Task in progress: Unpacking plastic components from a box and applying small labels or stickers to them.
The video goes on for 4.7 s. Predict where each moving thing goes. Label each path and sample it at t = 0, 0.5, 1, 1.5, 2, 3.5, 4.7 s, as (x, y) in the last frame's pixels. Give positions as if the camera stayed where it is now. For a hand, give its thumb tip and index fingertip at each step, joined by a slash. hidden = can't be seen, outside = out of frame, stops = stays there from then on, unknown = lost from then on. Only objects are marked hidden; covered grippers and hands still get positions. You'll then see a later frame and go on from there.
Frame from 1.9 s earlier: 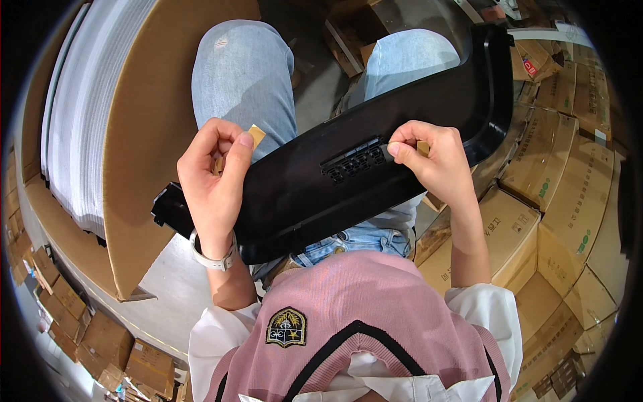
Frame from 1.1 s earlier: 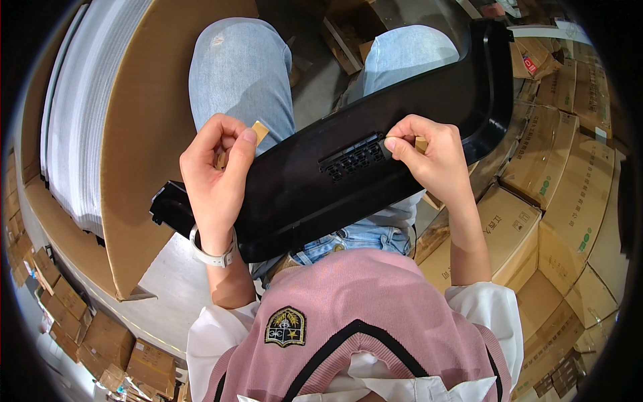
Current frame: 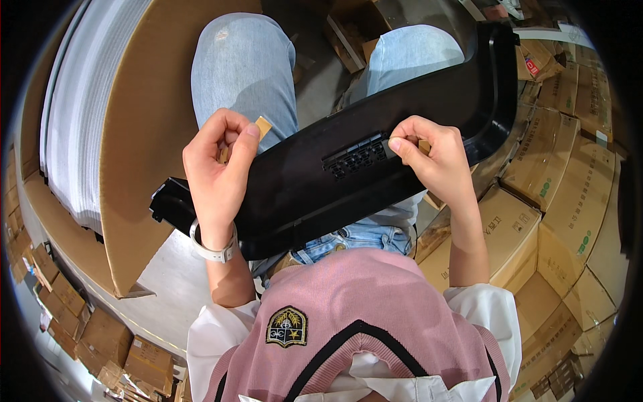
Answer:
black plastic panel: (338, 166) (338, 166) (338, 166) (347, 171) (421, 191) hidden hidden
white foam sheet: (83, 109) (83, 109) (83, 109) (83, 109) (83, 109) (83, 109) (100, 106)
yellow sticker backing paper: (262, 127) (264, 128) (265, 128) (255, 150) hidden hidden hidden
right hand: (395, 140)/(399, 143) (395, 141)/(398, 146) (395, 143)/(416, 146) (420, 205)/(436, 196) (506, 275)/(539, 276) unknown

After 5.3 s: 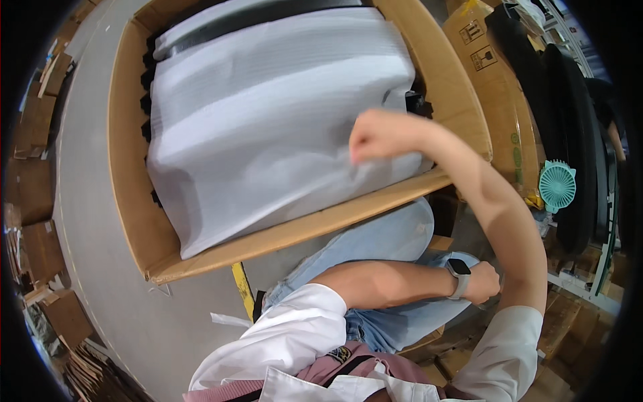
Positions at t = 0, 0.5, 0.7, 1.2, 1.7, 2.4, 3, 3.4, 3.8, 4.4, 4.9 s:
black plastic panel: hidden hidden (232, 83) (232, 83) (232, 83) (232, 83) (232, 102) (240, 65) outside (435, 329) (405, 311)
white foam sheet: (281, 126) (277, 124) (284, 77) (260, 105) (213, 198) (271, 194) (304, 169) stops
left hand: (483, 292)/(483, 289) (490, 292)/(496, 290) (500, 286)/(504, 282) (497, 282)/(500, 277) (495, 271)/(497, 267) (485, 273)/(482, 269) (491, 272)/(490, 266) (485, 278)/(479, 272) (476, 282)/(464, 267) (397, 396)/(388, 387) (407, 380)/(403, 375)
right hand: (351, 155)/(362, 151) (349, 6)/(359, 16) unknown

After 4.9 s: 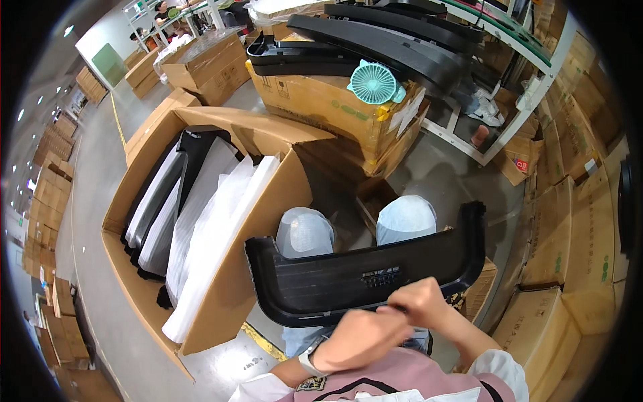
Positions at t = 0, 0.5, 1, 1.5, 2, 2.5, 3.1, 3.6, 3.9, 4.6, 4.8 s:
black plastic panel: (367, 281) (354, 287) stops
small dark gray sticker: hidden hidden (320, 253) (325, 254) (322, 255) (320, 257) (327, 258) (337, 272) (416, 262) (405, 277) (404, 277)
yellow sticker backing paper: hidden hidden (320, 252) (325, 253) hidden hidden hidden (334, 273) (301, 277) (322, 278) (323, 278)
left hand: (403, 331)/(397, 330) (340, 273)/(331, 267) (310, 260)/(312, 263) (317, 259)/(313, 263) (332, 263)/(326, 268) (320, 263)/(318, 262) (324, 267)/(321, 262) (326, 275)/(323, 275) (293, 280)/(293, 280) (311, 280)/(310, 281) (311, 280)/(312, 281)
right hand: (386, 307)/(398, 305) (332, 232)/(320, 244) (354, 219)/(335, 230) (328, 255)/(327, 246) (338, 258)/(331, 251) (329, 262)/(322, 251) (334, 255)/(327, 245) (344, 270)/(339, 263) (423, 270)/(423, 264) (409, 288)/(412, 283) (408, 288)/(411, 284)

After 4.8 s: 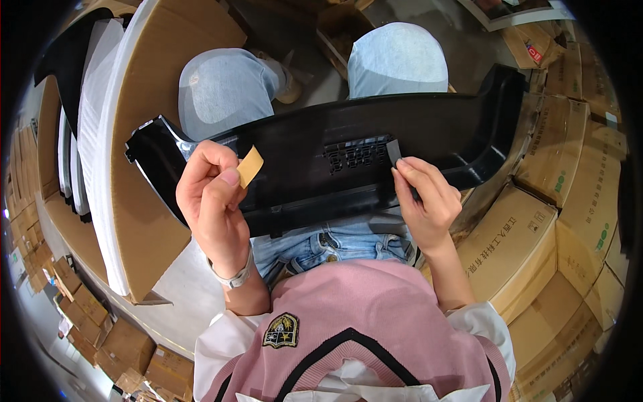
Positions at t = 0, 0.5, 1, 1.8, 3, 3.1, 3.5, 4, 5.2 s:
black plastic panel: (335, 161) (335, 161) (335, 161) (323, 175) (324, 181) (321, 163) (314, 181) (315, 185) hidden
black plastic panel: (67, 85) (67, 85) (67, 85) (67, 85) (67, 85) (67, 85) (70, 120) hidden (321, 202)
small dark gray sticker: (394, 151) (393, 151) (392, 148) hidden (375, 181) (371, 162) (365, 179) (363, 186) hidden
left hand: (229, 174)/(231, 175) (230, 171)/(235, 173) (224, 164)/(229, 167) (386, 345)/(368, 322) (291, 282)/(270, 280) (184, 232)/(179, 237) (83, 110)/(82, 122) unknown
right hand: (399, 168)/(405, 164) (397, 168)/(402, 164) (401, 181)/(402, 166) (457, 247)/(488, 239) (405, 222)/(417, 218) (399, 213)/(415, 208) (402, 184)/(400, 193) (387, 202)/(375, 205) (442, 122)/(341, 79)

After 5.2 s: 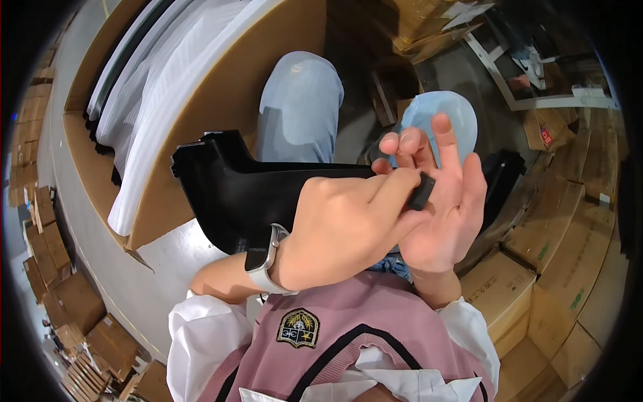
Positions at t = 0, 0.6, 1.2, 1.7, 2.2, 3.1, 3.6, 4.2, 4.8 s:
black plastic panel: (337, 196) (337, 196) (337, 196) (337, 196) (337, 196) (337, 196) (337, 196) (372, 207) (417, 196)
small dark gray sticker: (422, 191) (393, 169) (374, 164) (382, 195) (409, 220) (402, 211) (401, 210) (398, 214) hidden
yellow sticker backing paper: hidden (390, 170) (375, 166) (377, 192) (295, 165) (296, 164) (297, 165) (300, 166) hidden
left hand: (409, 211)/(411, 185) (368, 170)/(358, 164) (376, 183)/(370, 180) (360, 200)/(357, 199) (286, 171)/(283, 177) (288, 170)/(284, 176) (289, 170)/(285, 176) (289, 169)/(285, 177) (416, 67)/(410, 74)
right hand: (481, 156)/(435, 116) (390, 184)/(398, 164) (383, 183)/(384, 161) (397, 196)/(393, 182) (412, 232)/(420, 227) (401, 223)/(408, 220) (400, 221)/(406, 220) (393, 251)/(401, 225) (430, 232)/(439, 227)

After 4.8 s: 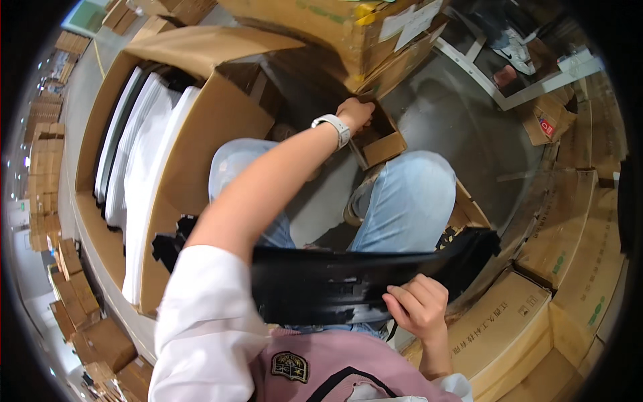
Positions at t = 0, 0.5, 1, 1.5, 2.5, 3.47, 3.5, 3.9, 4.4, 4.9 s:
black plastic panel: hidden (335, 291) (332, 289) (341, 276) hidden hidden hidden hidden hidden hidden
black plastic panel: (327, 283) (333, 274) (332, 270) (342, 266) hidden hidden hidden hidden hidden hidden
left hand: (372, 108)/(369, 118) (356, 107)/(367, 121) (371, 145)/(369, 137) (348, 242)/(328, 222) (370, 110)/(371, 86) (379, 145)/(392, 136) (380, 146)/(393, 137) (379, 145)/(390, 137) (387, 147)/(393, 138) (392, 156)/(389, 146)
right hand: (387, 294)/(394, 290) (403, 273)/(409, 279) (461, 268)/(473, 261) (445, 276)/(447, 248) unknown

